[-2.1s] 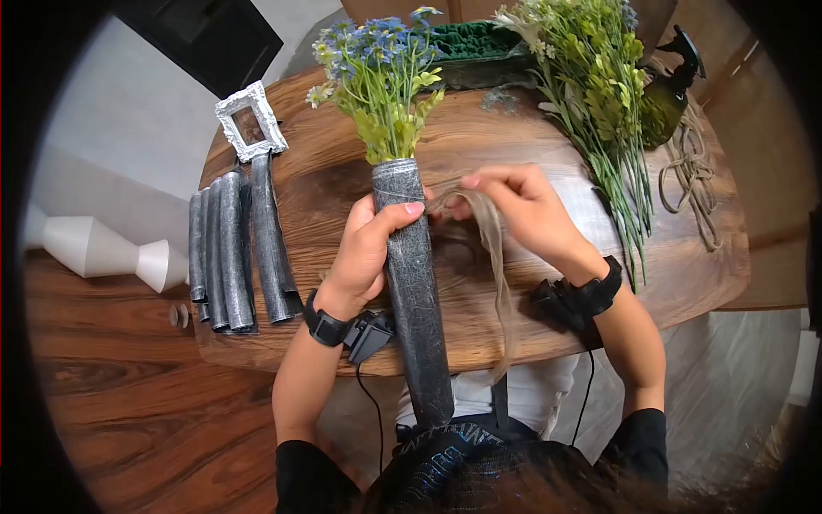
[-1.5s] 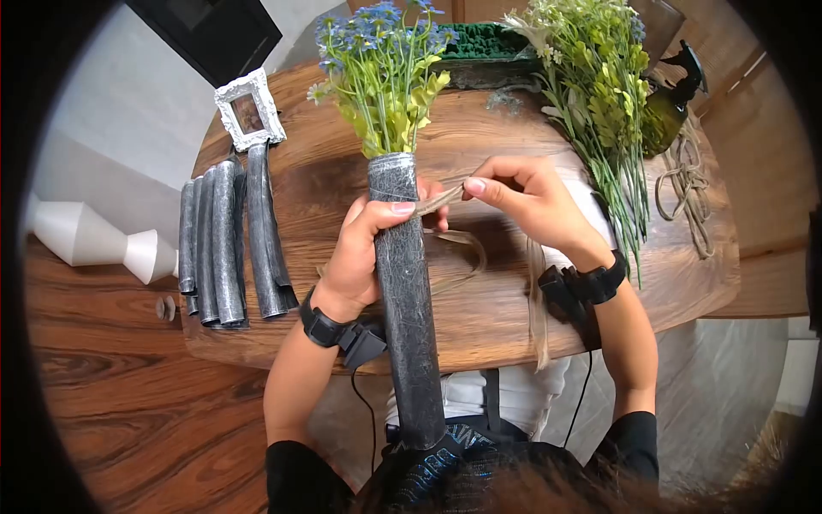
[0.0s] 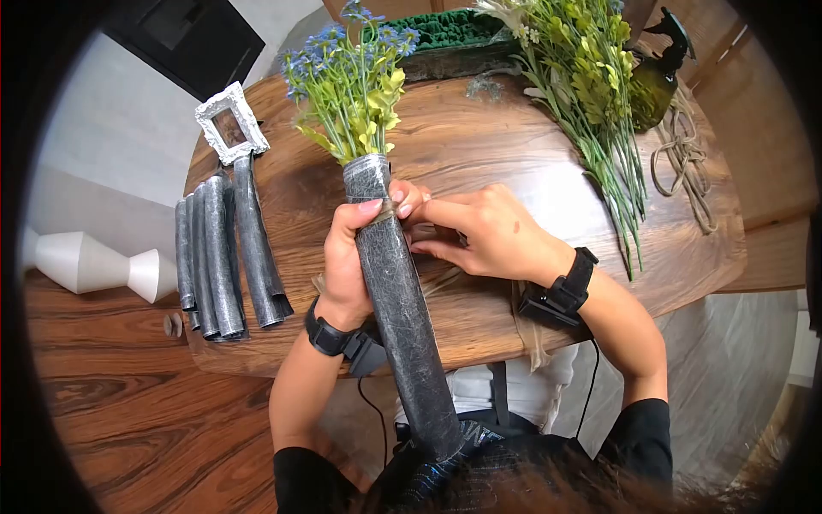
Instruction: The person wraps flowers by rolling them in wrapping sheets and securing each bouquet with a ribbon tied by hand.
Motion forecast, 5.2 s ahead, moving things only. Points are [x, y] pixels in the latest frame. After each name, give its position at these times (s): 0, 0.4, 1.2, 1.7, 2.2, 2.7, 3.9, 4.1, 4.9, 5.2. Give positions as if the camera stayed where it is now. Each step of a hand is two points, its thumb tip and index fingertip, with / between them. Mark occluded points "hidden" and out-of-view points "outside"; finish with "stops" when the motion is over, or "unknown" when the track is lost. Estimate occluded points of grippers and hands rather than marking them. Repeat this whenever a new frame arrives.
flower bouquet in dark gray wrapping: [379, 231] [372, 234] [389, 217] [396, 231] [416, 248] [436, 267] [411, 254] [424, 251] [414, 268] [415, 261]
sheer tan ribbon: [389, 209] [380, 208] [422, 211] [438, 200] [448, 231] [448, 213] [393, 232] [414, 228] [433, 216] [424, 224]
left hand: [368, 202]/[396, 203] [354, 201]/[387, 201] [395, 196]/[408, 193] [402, 210]/[369, 235] [437, 267]/[410, 222] [432, 241]/[421, 238] [409, 212]/[405, 216] [411, 220]/[405, 216] [416, 235]/[405, 209] [407, 217]/[399, 186]
right hand: [426, 250]/[425, 223] [420, 248]/[412, 215] [446, 211]/[436, 215] [473, 182]/[459, 183] [486, 169]/[468, 173] [484, 162]/[439, 159] [424, 220]/[420, 212] [422, 213]/[418, 209] [419, 243]/[415, 238] [424, 238]/[412, 237]

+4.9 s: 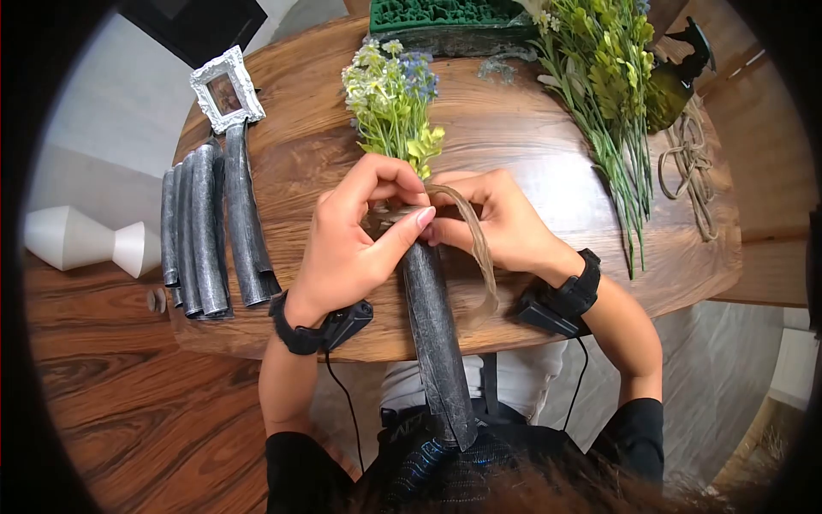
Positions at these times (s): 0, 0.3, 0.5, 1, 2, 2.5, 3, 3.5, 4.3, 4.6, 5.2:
flower bouquet in dark gray wrapping: [419, 251] [420, 243] [419, 245] [426, 240] [427, 227] [453, 186] [470, 213] [471, 214] [438, 211] [448, 217] [449, 221]
sheer tan ribbon: [443, 195] [432, 204] [432, 213] [414, 206] [422, 189] [405, 127] [453, 161] [458, 170] [431, 156] [447, 176] [430, 189]
left hand: [424, 215]/[414, 185] [416, 195]/[409, 160] [413, 201]/[423, 179] [188, 149]/[194, 145] [390, 184]/[391, 205] [352, 148]/[373, 167] [424, 188]/[436, 209] [424, 198]/[442, 216] [381, 173]/[399, 193] [417, 183]/[428, 201] [429, 201]/[435, 195]
right hand: [425, 223]/[420, 218] [430, 218]/[417, 217] [435, 218]/[417, 217] [434, 193]/[427, 205] [517, 119]/[488, 136] [457, 161]/[456, 190] [427, 204]/[428, 213] [418, 222]/[417, 219] [452, 246]/[471, 243] [483, 217]/[467, 179] [449, 189]/[449, 174]

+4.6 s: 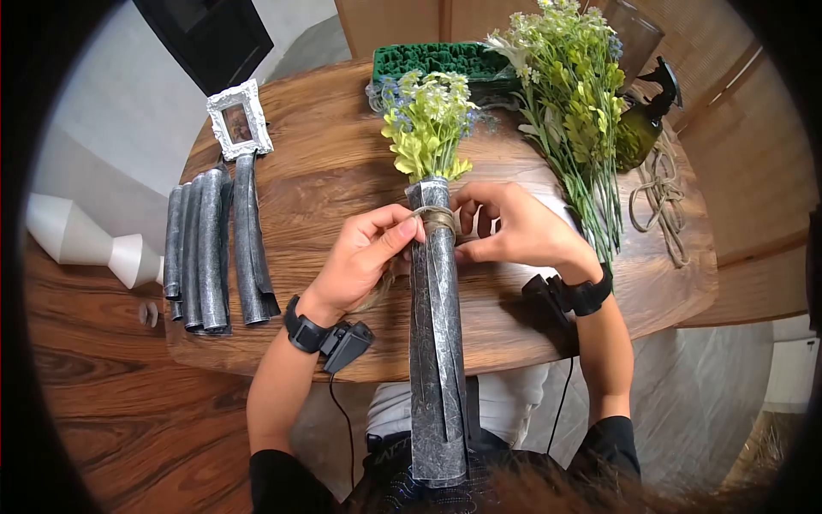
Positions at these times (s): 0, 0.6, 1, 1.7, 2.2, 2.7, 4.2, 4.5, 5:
flower bouquet in dark gray wrapping: [434, 251] [435, 254] [402, 263] [402, 279] [398, 287] [407, 275] [419, 278] [420, 279] [410, 277]
sheer tan ribbon: [434, 216] [420, 227] [403, 226] [396, 235] [397, 243] [406, 250] [414, 256] stops
left hand: [409, 221]/[418, 237] [419, 237]/[424, 233] [391, 230]/[395, 202] [409, 247]/[404, 203] [409, 254]/[406, 211] [311, 178]/[328, 161] [384, 256]/[409, 255] [377, 260]/[404, 255] [400, 249]/[402, 242]
right hand: [464, 251]/[451, 219] [436, 227]/[436, 215] [425, 237]/[427, 229] [418, 245]/[412, 242] [410, 261]/[407, 253] [417, 235]/[405, 242] [424, 247]/[418, 249] [422, 250]/[415, 250] [416, 260]/[418, 256]

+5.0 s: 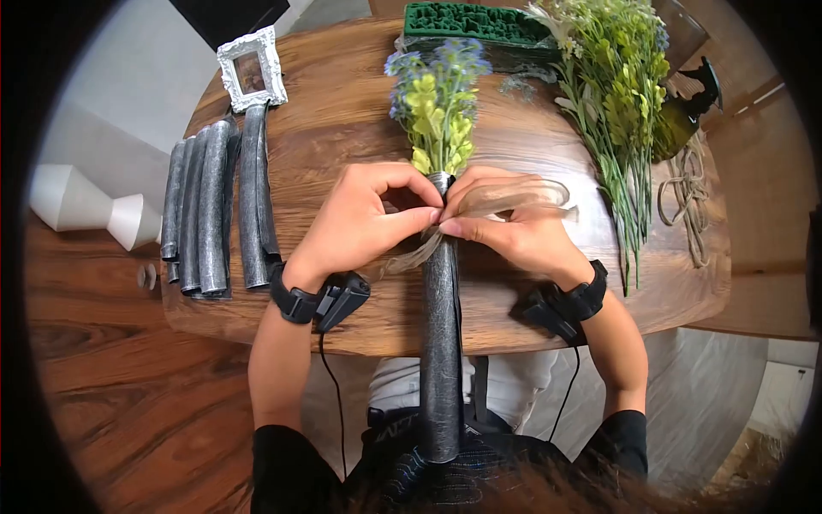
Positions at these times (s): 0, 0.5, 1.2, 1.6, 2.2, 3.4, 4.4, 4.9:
flower bouquet in dark gray wrapping: [441, 244] [448, 243] [454, 241] [455, 241] [457, 237] [447, 238] [456, 242] [456, 239]
sheer tan ribbon: [443, 225] [452, 214] [449, 214] [448, 210] [453, 208] [444, 197] [455, 215] [455, 215]
left hand: [431, 213]/[434, 205] [437, 214]/[437, 205] [433, 197]/[436, 187] [427, 192]/[430, 171] [307, 117]/[314, 110] [429, 180]/[430, 186] [429, 167]/[436, 193] [426, 168]/[429, 192]
right hand: [450, 226]/[452, 221] [463, 209]/[462, 196] [461, 209]/[465, 203] [464, 211]/[464, 202] [469, 207]/[468, 202] [467, 198]/[468, 194] [498, 163]/[505, 206] [494, 163]/[508, 211]

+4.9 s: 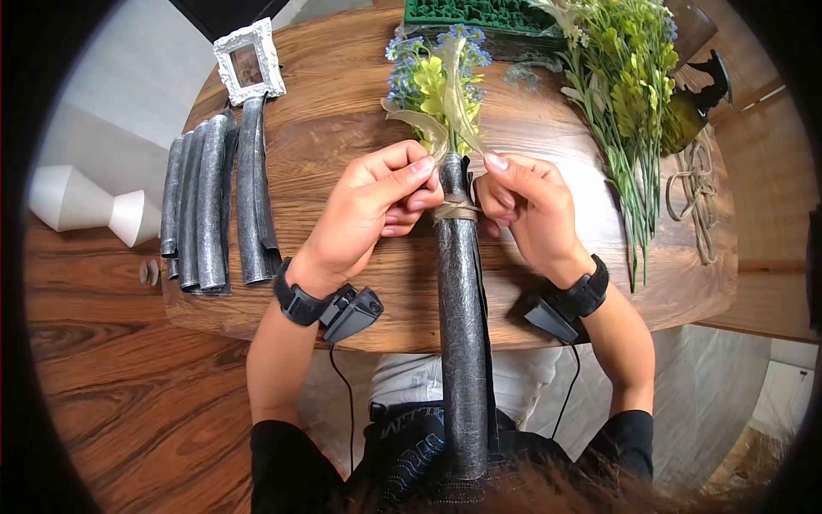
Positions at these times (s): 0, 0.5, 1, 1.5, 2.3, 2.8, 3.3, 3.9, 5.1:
flower bouquet in dark gray wrapping: [457, 234] [449, 235] [448, 234] [452, 231] [431, 252] [432, 245] [434, 248] [437, 242] [451, 239]
sheer tan ribbon: [456, 208] [465, 190] [446, 211] [450, 192] [423, 191] [429, 222] [439, 217] [442, 206] [451, 204]
left hand: [426, 159]/[429, 184] [454, 193]/[455, 185] [451, 179]/[454, 183] [419, 142]/[437, 170] [454, 200]/[478, 220] [417, 160]/[431, 130] [422, 219]/[433, 206] [436, 211]/[430, 198] [425, 201]/[437, 185]
right hand: [498, 153]/[513, 204] [490, 156]/[475, 176] [461, 186]/[455, 188] [456, 191]/[450, 192] [453, 226]/[442, 228] [449, 217]/[462, 233] [456, 220]/[459, 221] [454, 216]/[454, 200] [466, 201]/[466, 190]

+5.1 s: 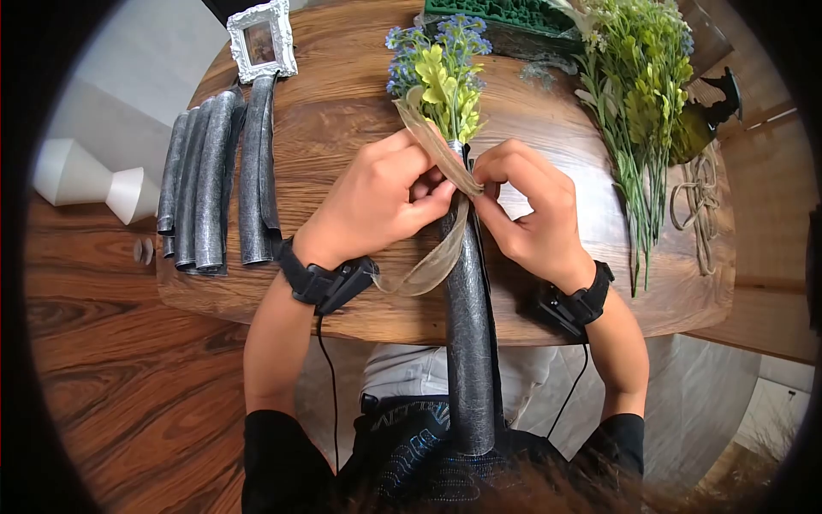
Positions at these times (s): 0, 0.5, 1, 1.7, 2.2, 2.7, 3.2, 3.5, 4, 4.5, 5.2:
flower bouquet in dark gray wrapping: [464, 229] [466, 230] [465, 231] [454, 229] [474, 223] [487, 228] [482, 220] [481, 211] [396, 150] [382, 140] [339, 87]
sheer tan ribbon: [466, 193] [467, 197] [468, 198] [461, 184] [468, 193] [485, 205] [480, 195] [480, 191] [413, 134] [410, 101] [369, 56]
left hand: [439, 188]/[454, 173] [433, 192]/[452, 178] [446, 189]/[446, 180] [435, 180]/[431, 171] [423, 196]/[413, 186] [462, 214]/[451, 210] [435, 203]/[429, 193] [452, 179]/[445, 185] [416, 118]/[385, 91] [451, 298]/[421, 220] [347, 226]/[326, 173]
right hand: [481, 192]/[484, 179] [486, 191]/[486, 184] [488, 196]/[482, 187] [480, 185]/[471, 179] [536, 131]/[553, 183] [540, 133]/[558, 183] [543, 130]/[553, 175] [519, 139]/[507, 153] [482, 165]/[458, 152] [457, 191]/[446, 190] [459, 186]/[452, 195]

